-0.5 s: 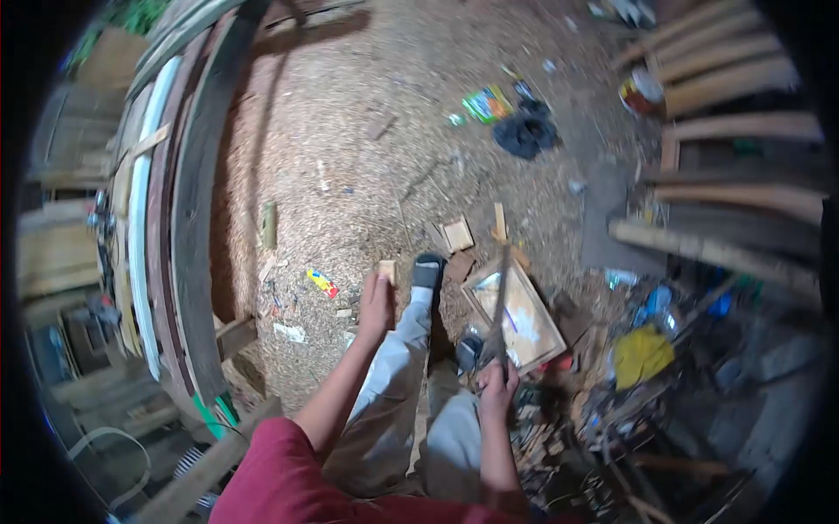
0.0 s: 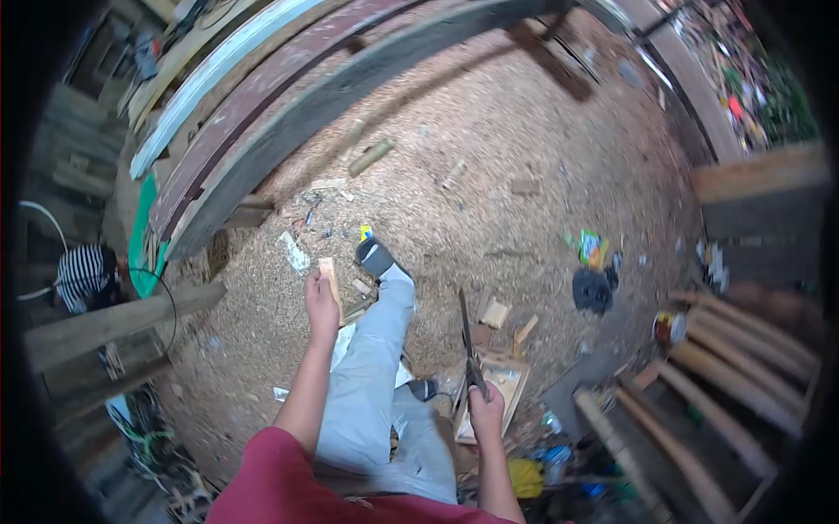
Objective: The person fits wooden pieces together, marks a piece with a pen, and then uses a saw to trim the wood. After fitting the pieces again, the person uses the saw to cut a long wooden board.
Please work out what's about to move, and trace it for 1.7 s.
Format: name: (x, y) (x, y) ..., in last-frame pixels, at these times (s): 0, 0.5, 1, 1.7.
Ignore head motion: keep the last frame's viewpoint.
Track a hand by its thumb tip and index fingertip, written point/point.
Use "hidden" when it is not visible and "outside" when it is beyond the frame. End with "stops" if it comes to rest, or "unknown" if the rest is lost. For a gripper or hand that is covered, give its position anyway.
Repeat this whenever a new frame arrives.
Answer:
small light wooden piece: (330, 288) (219, 126) (201, 127) (212, 119)
hand saw with dark handle: (469, 346) (341, 147) (262, 86) (233, 39)
left hand: (322, 278)/(326, 272) (216, 126)/(214, 124) (203, 129)/(189, 134) (188, 136)/(176, 157)
right hand: (471, 389)/(469, 393) (354, 180)/(359, 185) (277, 86)/(284, 87) (253, 19)/(257, 17)

